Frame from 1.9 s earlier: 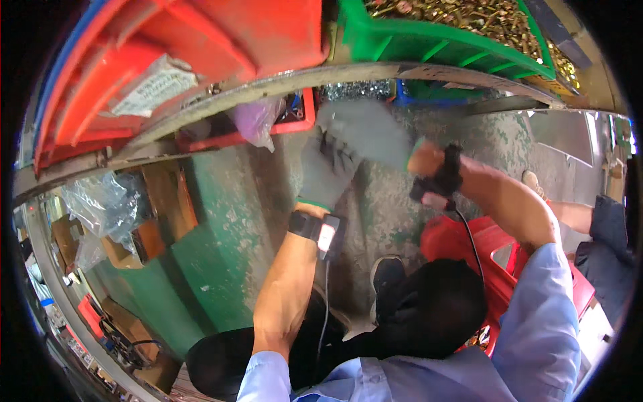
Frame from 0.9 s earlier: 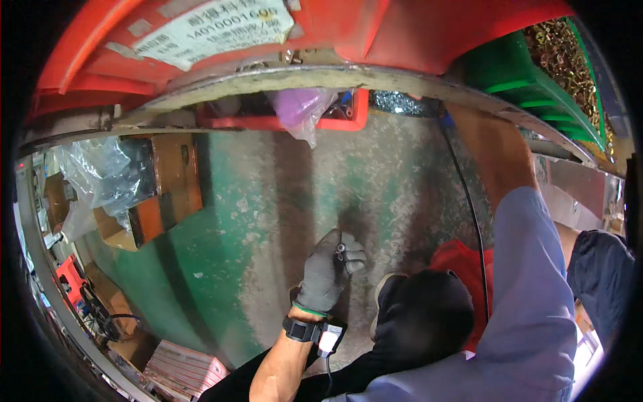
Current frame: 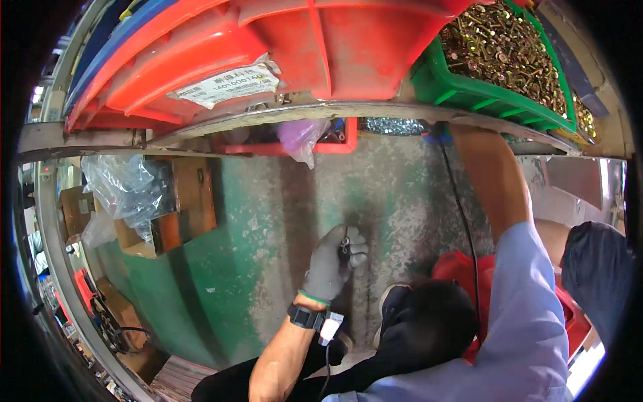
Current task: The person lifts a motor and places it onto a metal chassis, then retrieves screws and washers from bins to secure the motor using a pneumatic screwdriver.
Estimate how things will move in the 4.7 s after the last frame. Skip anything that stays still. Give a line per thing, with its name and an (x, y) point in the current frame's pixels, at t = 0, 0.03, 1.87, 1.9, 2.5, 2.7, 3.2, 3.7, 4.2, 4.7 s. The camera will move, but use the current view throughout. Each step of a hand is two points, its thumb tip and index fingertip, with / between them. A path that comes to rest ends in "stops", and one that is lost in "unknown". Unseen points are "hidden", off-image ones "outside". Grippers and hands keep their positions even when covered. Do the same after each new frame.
handful of silver washers and nuts: (346, 244) (345, 242) (313, 227) (314, 227) (309, 231) (308, 237) (317, 270) (302, 325) hidden hidden
left hand: (340, 227)/(350, 234) (340, 225)/(351, 232) (264, 187)/(307, 170) (264, 187)/(307, 168) (265, 194)/(305, 176) (286, 205)/(307, 201) (308, 247)/(322, 250) (269, 290)/(291, 309) unknown
right hand: (390, 87)/(387, 88) (389, 90)/(386, 91) (336, 256)/(326, 234) (337, 260)/(326, 238) (367, 224)/(363, 216) (399, 166)/(402, 162) (400, 88)/(404, 86) (394, 241)/(392, 230) unknown

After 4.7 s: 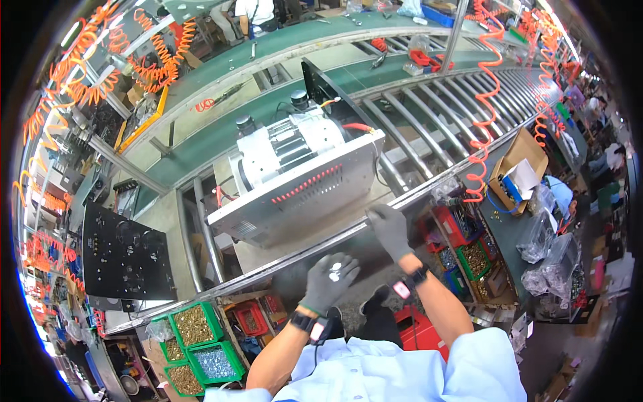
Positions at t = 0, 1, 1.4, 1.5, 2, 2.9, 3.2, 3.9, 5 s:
handful of silver washers and nuts: (336, 271) (323, 236) (299, 259) (293, 260) (286, 248) (307, 230) (314, 223) (327, 220) (306, 222)
left hand: (331, 257)/(342, 259) (314, 223)/(325, 225) (291, 246)/(301, 248) (286, 247)/(296, 250) (282, 234)/(289, 239) (306, 215)/(313, 221) (309, 208)/(322, 212) (334, 215)/(336, 211) (316, 220)/(326, 214)
right hand: (372, 215)/(370, 211) (353, 197)/(350, 196) (323, 238)/(325, 233) (318, 239)/(319, 234) (323, 237)/(324, 232) (348, 186)/(347, 185) (345, 188)/(344, 192) (332, 213)/(326, 203) (342, 194)/(348, 189)

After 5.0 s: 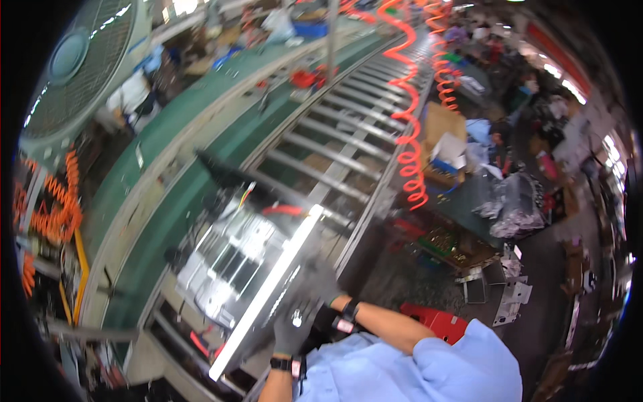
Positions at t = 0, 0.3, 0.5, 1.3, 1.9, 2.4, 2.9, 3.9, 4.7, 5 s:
handful of silver washers and nuts: (296, 319) (297, 315) (297, 315) (293, 318) (298, 309) (309, 303) (311, 301) (306, 294) (304, 290) (305, 319)
left hand: (304, 312)/(309, 300) (285, 303)/(302, 297) (285, 301)/(300, 301) (280, 306)/(296, 296) (300, 302)/(300, 291) (305, 297)/(312, 280) (287, 292)/(314, 276) (313, 286)/(309, 269) (308, 283)/(311, 272) (298, 304)/(310, 303)
right hand: (309, 269)/(310, 261) (305, 266)/(307, 264) (304, 264)/(303, 267) (311, 278)/(307, 279) (313, 301)/(307, 294) (319, 305)/(312, 302) (319, 306)/(312, 302) (315, 288)/(315, 284) (329, 243)/(326, 237) (334, 276)/(332, 274)

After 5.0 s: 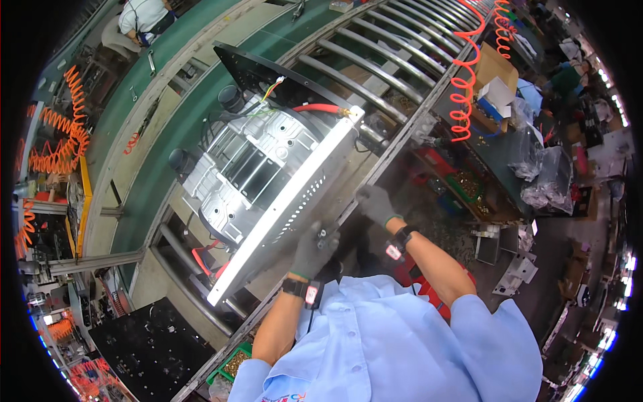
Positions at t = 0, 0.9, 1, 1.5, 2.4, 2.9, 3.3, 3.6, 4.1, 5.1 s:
handful of silver washers and nuts: (321, 239) (303, 259) (303, 257) (308, 248) (312, 242) (315, 241) (315, 243) (316, 242) (315, 247) hidden
left hand: (316, 221)/(329, 221) (296, 245)/(308, 243) (296, 242)/(309, 241) (304, 230)/(316, 232) (307, 228)/(320, 225) (309, 226)/(323, 225) (310, 228)/(321, 229) (309, 226)/(323, 225) (298, 241)/(314, 222) (292, 261)/(300, 247)
right hand: (360, 195)/(358, 193) (336, 189)/(334, 188) (337, 181)/(336, 179) (336, 167)/(338, 158) (338, 165)/(340, 157) (337, 161)/(331, 170) (334, 156)/(331, 164) (332, 157)/(325, 167) (327, 246)/(321, 235) (317, 274)/(312, 268)

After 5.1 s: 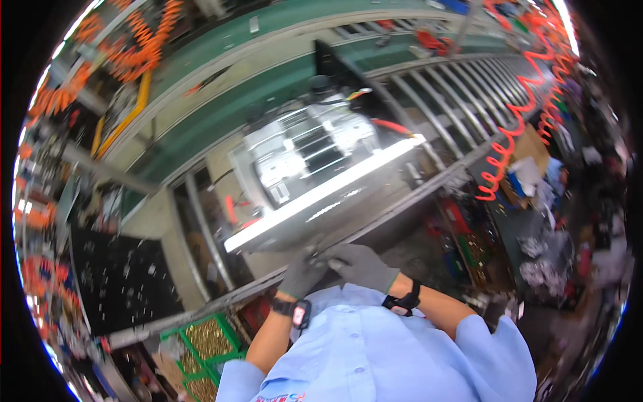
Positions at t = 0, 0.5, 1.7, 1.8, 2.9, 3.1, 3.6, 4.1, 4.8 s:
pneumatic screwdriver: hidden hidden (113, 40) (112, 39) (335, 294) (407, 282) (414, 233) (406, 227) (406, 223)
orange coiled air hose: hidden hidden (45, 132) (46, 133) outside (184, 376) (198, 354) (195, 325) (192, 332)
left hand: (311, 247)/(322, 238) (317, 246)/(323, 257) (205, 318)/(211, 310) (202, 316)/(208, 309) (289, 257)/(315, 262) (376, 247)/(388, 258) (395, 202)/(398, 211) (388, 197)/(392, 201) (299, 156)/(302, 160)
right hand: (334, 264)/(330, 257) (416, 244)/(418, 242) (96, 39)/(108, 24) (95, 37)/(107, 23) (350, 305)/(333, 284) (420, 289)/(402, 289) (414, 248)/(412, 241) (405, 239)/(406, 226) (404, 237)/(404, 230)

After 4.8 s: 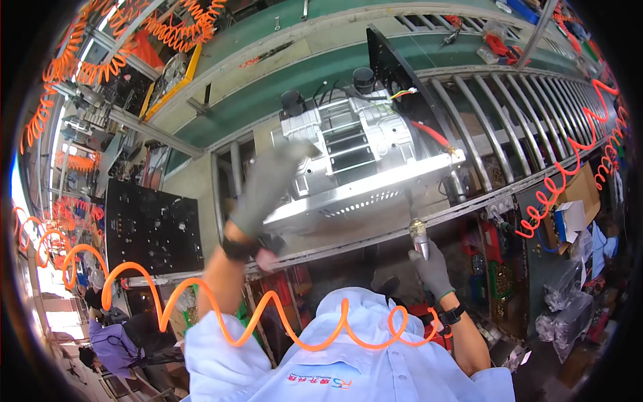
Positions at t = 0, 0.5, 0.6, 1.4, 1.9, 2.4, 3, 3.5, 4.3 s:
pneumatic screwdriver: (420, 239) (419, 243) (418, 243) (422, 241) (424, 240) (427, 238) (435, 245) (445, 240) (447, 241)
orange coiled air hose: (186, 286) (207, 212) (205, 199) (217, 235) (222, 236) (222, 245) (237, 231) (245, 226) (231, 239)
left hand: (300, 152)/(307, 155) (288, 105)/(282, 115) (293, 108)/(287, 116) (288, 117)/(283, 123) (286, 120)/(281, 125) (284, 120)/(279, 125) (287, 118)/(282, 121) (288, 119)/(284, 124) (290, 118)/(287, 123)
right hand: (412, 253)/(417, 245) (410, 257)/(419, 244) (410, 256)/(420, 243) (415, 255)/(426, 241) (418, 253)/(428, 240) (421, 252)/(430, 238) (424, 261)/(436, 247) (435, 260)/(448, 240) (439, 257)/(453, 236)

